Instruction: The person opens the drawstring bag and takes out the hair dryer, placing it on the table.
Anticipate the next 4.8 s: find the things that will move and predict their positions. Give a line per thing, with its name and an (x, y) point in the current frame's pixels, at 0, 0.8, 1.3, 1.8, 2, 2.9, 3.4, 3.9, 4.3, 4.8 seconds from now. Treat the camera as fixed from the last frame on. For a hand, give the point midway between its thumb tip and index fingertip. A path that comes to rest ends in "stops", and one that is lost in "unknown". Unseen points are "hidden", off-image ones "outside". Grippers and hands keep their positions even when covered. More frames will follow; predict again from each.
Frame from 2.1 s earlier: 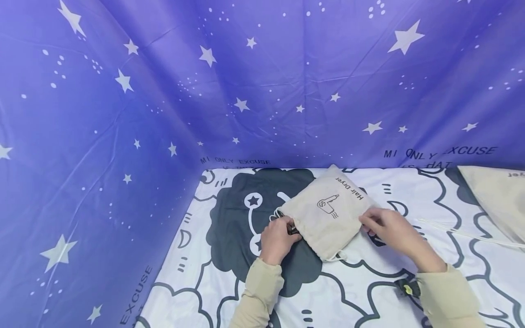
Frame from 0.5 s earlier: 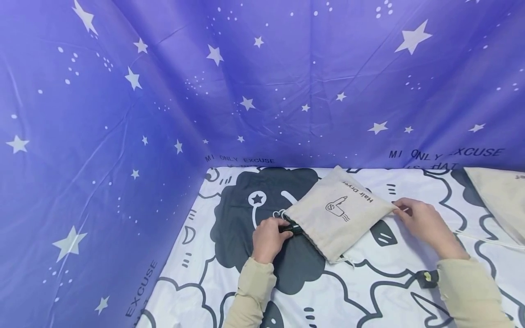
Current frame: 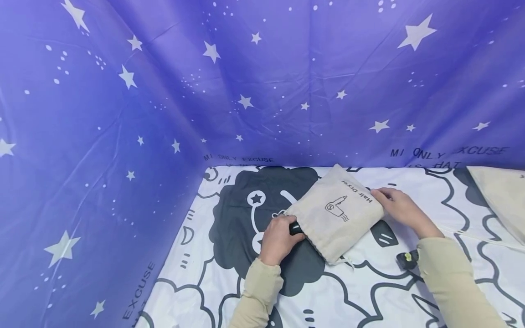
beige drawstring hair dryer bag: (336, 212) (339, 211) (341, 211) (344, 211) (348, 210) (351, 210) (350, 209) (352, 210) (355, 210) (356, 209)
dark teal hair dryer: (295, 229) (295, 227) (294, 227) (301, 228) (304, 229) (307, 229) (305, 231) (308, 232) (305, 233) (300, 235)
right hand: (382, 192) (384, 191) (386, 188) (388, 187) (395, 188) (399, 189) (397, 190) (399, 193) (406, 192) (407, 193)

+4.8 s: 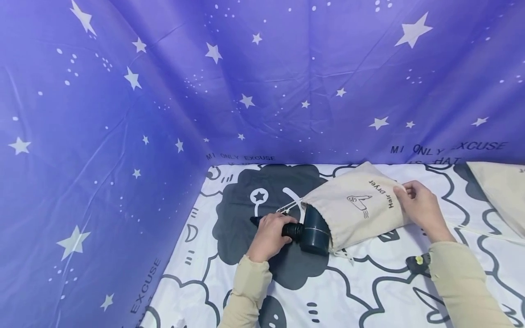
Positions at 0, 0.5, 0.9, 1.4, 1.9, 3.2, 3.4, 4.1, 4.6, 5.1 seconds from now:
beige drawstring hair dryer bag: (357, 206) (354, 208) (360, 205) (368, 205) (372, 206) (365, 208) stops
dark teal hair dryer: (302, 231) (302, 231) (297, 234) (293, 238) (290, 242) (290, 242) (289, 242) (288, 242) (276, 237) (276, 237)
left hand: (301, 232) (301, 233) (294, 235) (289, 237) (284, 235) (286, 213) (281, 214) (270, 231) (259, 231) (259, 233)
right hand: (407, 189) (408, 198) (417, 191) (428, 191) (432, 192) (422, 195) stops

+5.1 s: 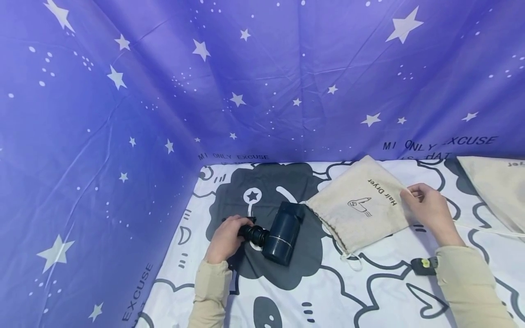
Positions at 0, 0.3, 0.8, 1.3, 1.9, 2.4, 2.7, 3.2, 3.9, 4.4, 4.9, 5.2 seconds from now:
dark teal hair dryer: (270, 237) (265, 231) (261, 225) (253, 210) (246, 202) (236, 196) stops
left hand: (253, 233) (247, 232) (246, 233) (244, 229) (241, 225) (239, 218) (239, 218) (238, 208) (294, 202) (313, 201) stops
right hand: (413, 192) (414, 193) (414, 193) (414, 194) (413, 194) (413, 194) (413, 195) (419, 198) (427, 206) stops

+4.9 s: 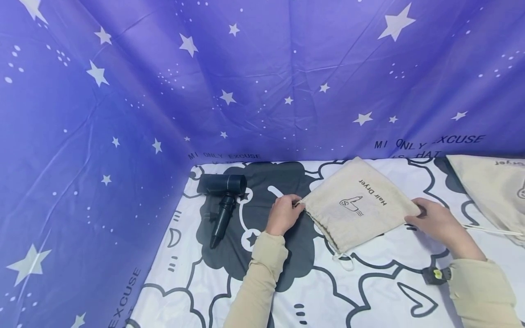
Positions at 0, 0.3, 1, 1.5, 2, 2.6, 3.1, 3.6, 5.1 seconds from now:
beige drawstring hair dryer bag: (352, 205) (350, 206) (327, 212) (325, 214) (316, 212) (300, 214) (295, 214) (279, 213) (270, 217)
left hand: (310, 202) (308, 203) (286, 214) (285, 217) (280, 220) (268, 230) (266, 227) (252, 230) (240, 233)
right hand: (419, 212) (417, 209) (388, 196) (375, 221) (366, 210) (343, 213) (336, 218) (319, 212) (307, 222)

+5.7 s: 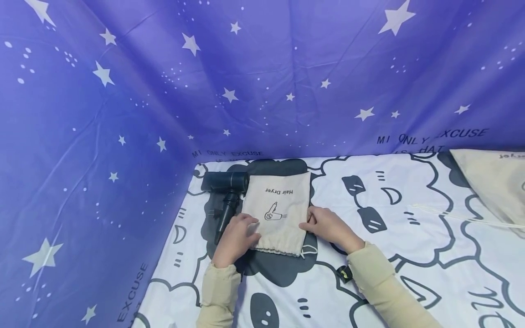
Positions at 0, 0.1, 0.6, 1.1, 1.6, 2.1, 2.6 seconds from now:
left hand: (264, 229) (264, 231) (266, 225) (284, 219) (306, 213) (337, 212) (369, 217)
right hand: (311, 226) (312, 226) (315, 226) (334, 224) (363, 220) (398, 219) (445, 221)

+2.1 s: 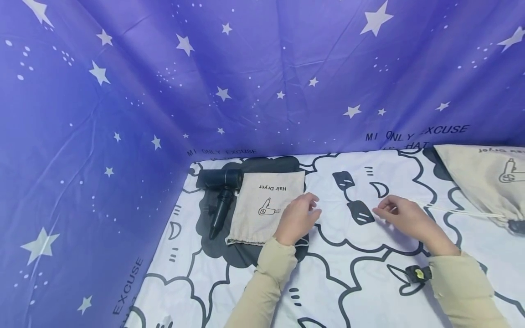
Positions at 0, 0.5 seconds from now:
left hand: (326, 205) (357, 210)
right hand: (384, 212) (428, 212)

